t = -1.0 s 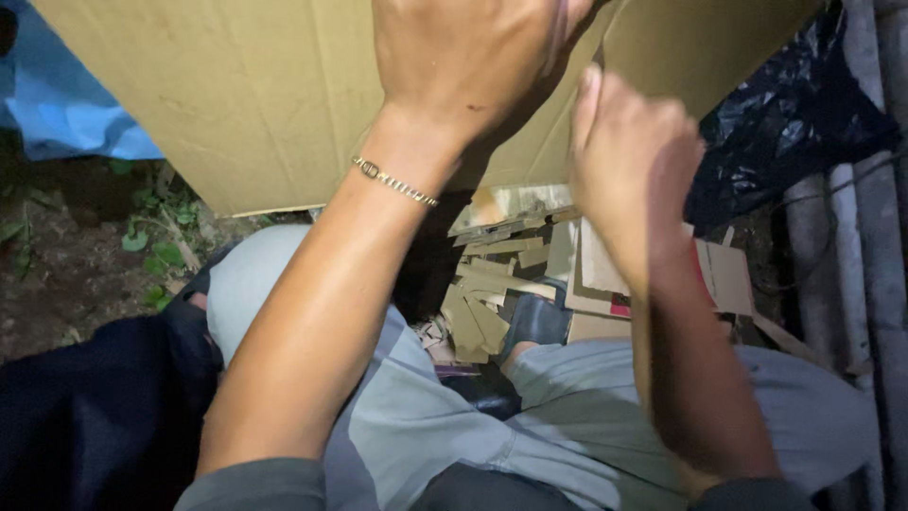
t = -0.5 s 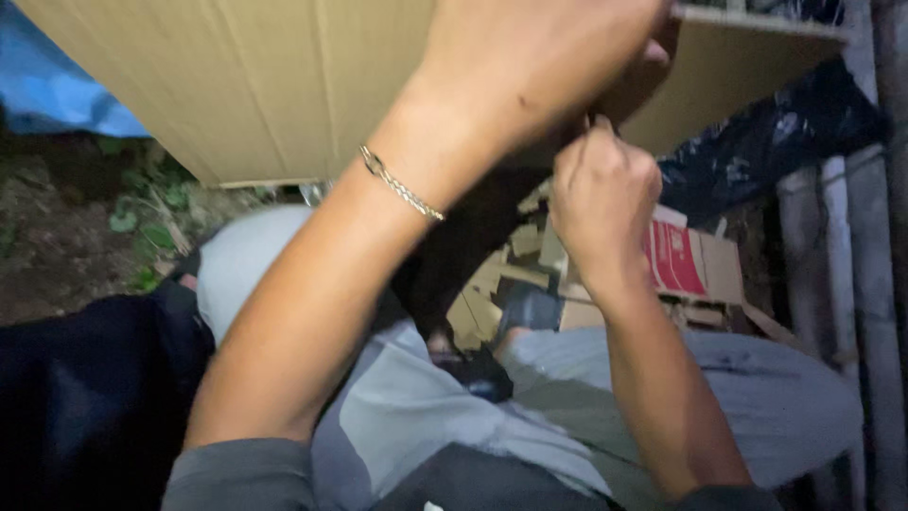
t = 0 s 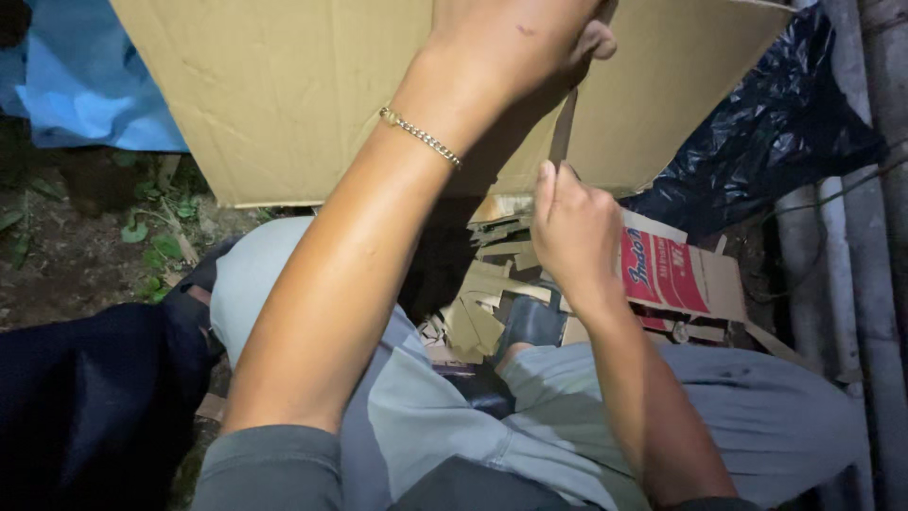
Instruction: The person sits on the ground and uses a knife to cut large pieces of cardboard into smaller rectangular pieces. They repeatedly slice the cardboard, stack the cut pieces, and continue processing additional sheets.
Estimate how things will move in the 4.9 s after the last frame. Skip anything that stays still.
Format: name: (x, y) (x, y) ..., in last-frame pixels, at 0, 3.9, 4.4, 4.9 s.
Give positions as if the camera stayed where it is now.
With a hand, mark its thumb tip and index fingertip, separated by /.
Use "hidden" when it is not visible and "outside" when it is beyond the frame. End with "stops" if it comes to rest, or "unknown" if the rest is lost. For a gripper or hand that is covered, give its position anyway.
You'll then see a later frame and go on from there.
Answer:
knife: (563, 131) (515, 170) (508, 208) (507, 220)
right hand: (546, 169)/(551, 192) (520, 186)/(532, 203) (507, 211)/(523, 238) (504, 232)/(523, 257)

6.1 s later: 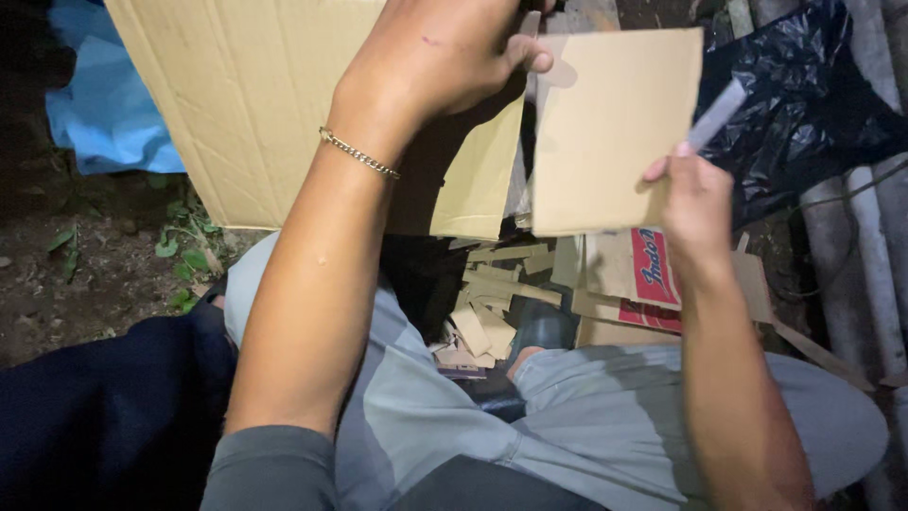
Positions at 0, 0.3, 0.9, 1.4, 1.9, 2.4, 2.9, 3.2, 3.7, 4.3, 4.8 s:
knife: (712, 121) (653, 124) (652, 128) (652, 131) (687, 129) (657, 124) (657, 116) (650, 119) (617, 167) (851, 126) (708, 38)
large cardboard sheet: (317, 106) (318, 111) (555, 113) (506, 127) (483, 113) (634, 98) (633, 90) (626, 91) (626, 112) (732, 100) (790, 75)
square cardboard piece: (614, 131) (574, 146) (810, 185) (554, 189) (582, 119) (543, 140) (537, 127) (528, 128) (530, 129) (623, 86) (571, 89)
right hand: (685, 145)/(652, 177) (636, 151)/(604, 178) (902, 154)/(841, 174) (640, 150)/(620, 190) (653, 146)/(619, 172) (620, 145)/(593, 172) (623, 135)/(595, 158) (613, 132)/(585, 133) (574, 167)/(548, 169) (733, 128)/(688, 117) (643, 78)/(629, 119)

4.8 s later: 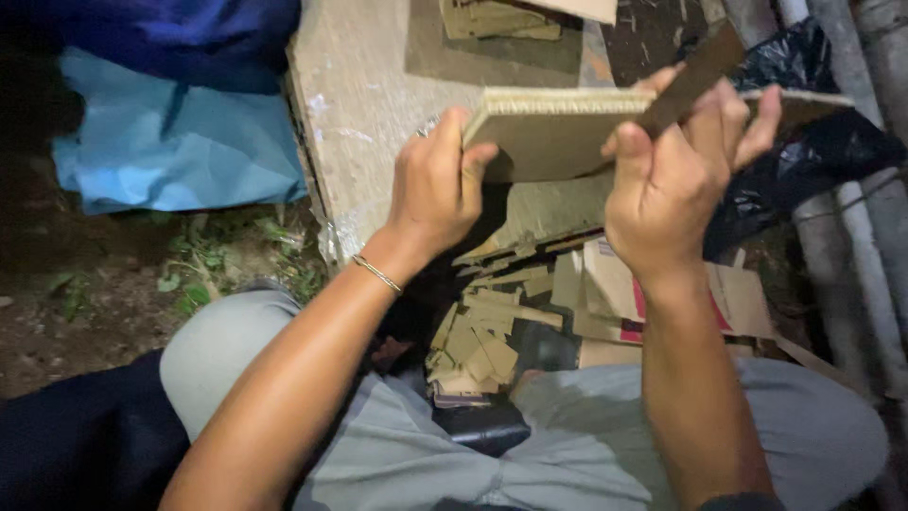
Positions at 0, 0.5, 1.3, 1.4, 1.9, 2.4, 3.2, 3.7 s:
knife: (688, 85) (660, 75) (694, 196) (719, 205) (706, 99) (678, 80) (648, 116) (641, 111)
large cardboard sheet: (787, 108) (757, 97) (720, 118) (740, 138) (647, 151) (631, 146) (616, 146) (555, 109)
square cardboard piece: (556, 133) (592, 112) (614, 131) (620, 137) (586, 124) (569, 132) (573, 119) (485, 269)
left hand: (494, 145)/(477, 129) (552, 100)/(563, 22) (571, 89)/(561, 89) (570, 89)/(569, 81) (537, 74)/(529, 66) (536, 90)/(526, 73) (517, 105)/(551, 52) (398, 212)/(391, 154)
right hand: (622, 127)/(616, 160) (605, 113)/(605, 101) (652, 200)/(619, 187) (673, 207)/(634, 194) (659, 160)/(653, 172) (636, 143)/(635, 152) (620, 162)/(626, 191) (612, 149)/(619, 179)

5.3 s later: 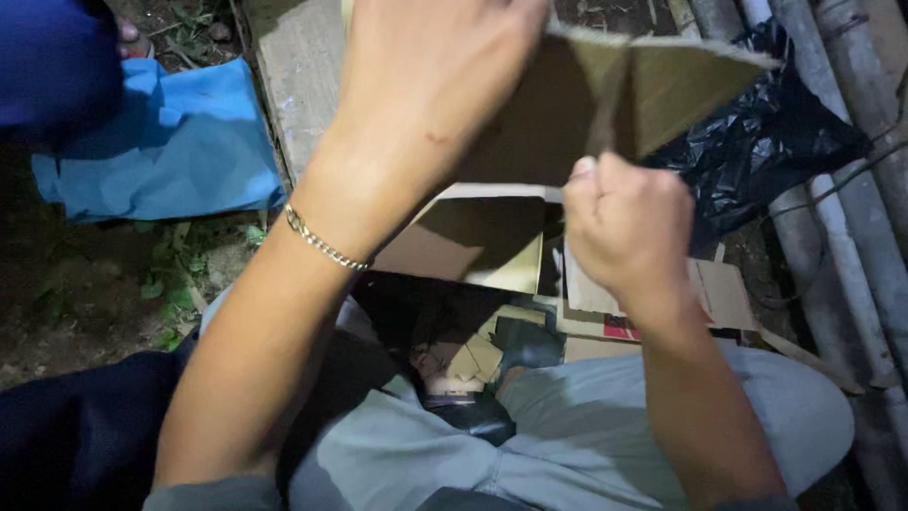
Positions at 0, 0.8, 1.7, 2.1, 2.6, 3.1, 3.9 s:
knife: (611, 106) (595, 45) (577, 131) (581, 132) (551, 142) (549, 138) (540, 175)
large cardboard sheet: (560, 99) (550, 125) (528, 134) (528, 140) (508, 136) (491, 110) (496, 107)
left hand: (512, 30)/(512, 16) (517, 74)/(510, 57) (500, 67)/(496, 56) (508, 80)/(508, 65) (540, 81)/(510, 45) (573, 32)/(567, 27) (570, 26)/(571, 7)
right hand: (583, 165)/(597, 200) (590, 96)/(590, 128) (575, 174)/(585, 210) (569, 156)/(578, 184) (531, 174)/(541, 188) (539, 172)/(549, 195) (530, 216)/(539, 237)

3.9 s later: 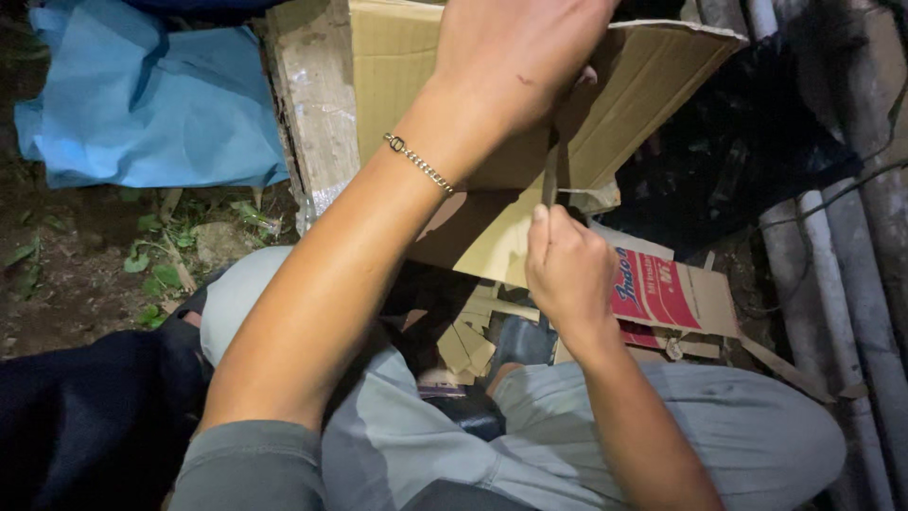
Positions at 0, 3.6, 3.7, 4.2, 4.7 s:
knife: (550, 173) (519, 188) (518, 186) (575, 208) (714, 18)
large cardboard sheet: (511, 106) (512, 109) (511, 107) (495, 93) (460, 92)
narrow cardboard offcut: hidden hidden hidden (677, 68) (718, 19)
left hand: (589, 28)/(592, 11) (583, 2)/(581, 7) (582, 6)/(581, 6) (566, 27)/(568, 23) (562, 45)/(574, 36)
right hand: (539, 212)/(546, 234) (514, 211)/(528, 224) (522, 218)/(526, 223) (585, 255)/(604, 279) (688, 50)/(634, 75)

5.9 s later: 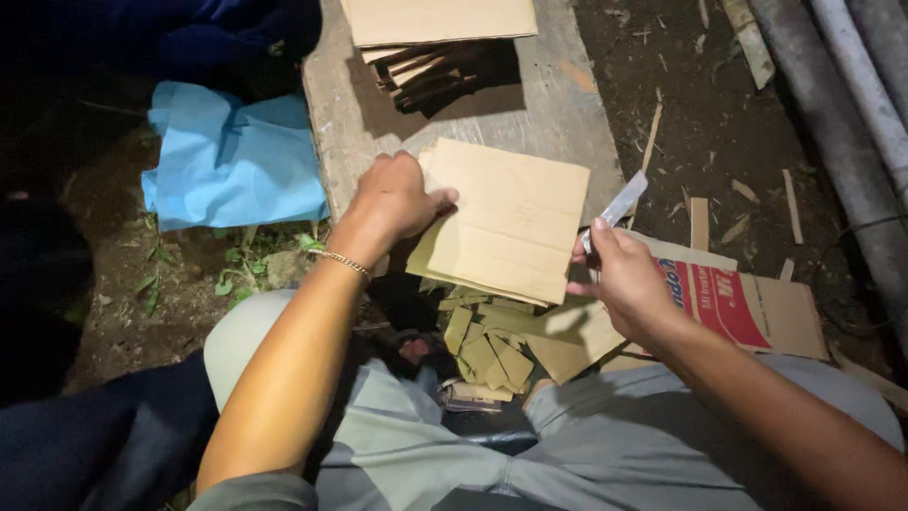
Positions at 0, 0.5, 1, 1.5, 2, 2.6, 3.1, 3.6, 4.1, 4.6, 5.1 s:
knife: (619, 204) (703, 152) hidden hidden hidden hidden hidden hidden (820, 109) (735, 144) (731, 155)
large cardboard sheet: (506, 217) (552, 133) (571, 143) (568, 179) (598, 151) (522, 196) stops
narrow cardboard offcut: (575, 341) (575, 341) (575, 341) (575, 341) (575, 341) (575, 341) (575, 341) (599, 330) (805, 286) (687, 188) (628, 170)
left hand: (453, 198)/(407, 185) (479, 140)/(461, 95) (488, 167)/(460, 99) (497, 203)/(483, 152) (505, 202)/(490, 158) (442, 211)/(408, 154) (579, 393)/(556, 314) (546, 382)/(528, 331) (623, 335)/(628, 331) (531, 165)/(559, 111) (561, 223)/(568, 192)
right hand: (601, 223)/(578, 250) (684, 167)/(648, 184) (729, 95)/(683, 101) (694, 73)/(679, 108) (848, 34)/(785, 63) outside/(870, 184) (889, 151)/(840, 183) (845, 140)/(801, 159) (794, 140)/(761, 168) (690, 171)/(676, 192) (671, 176)/(633, 207)

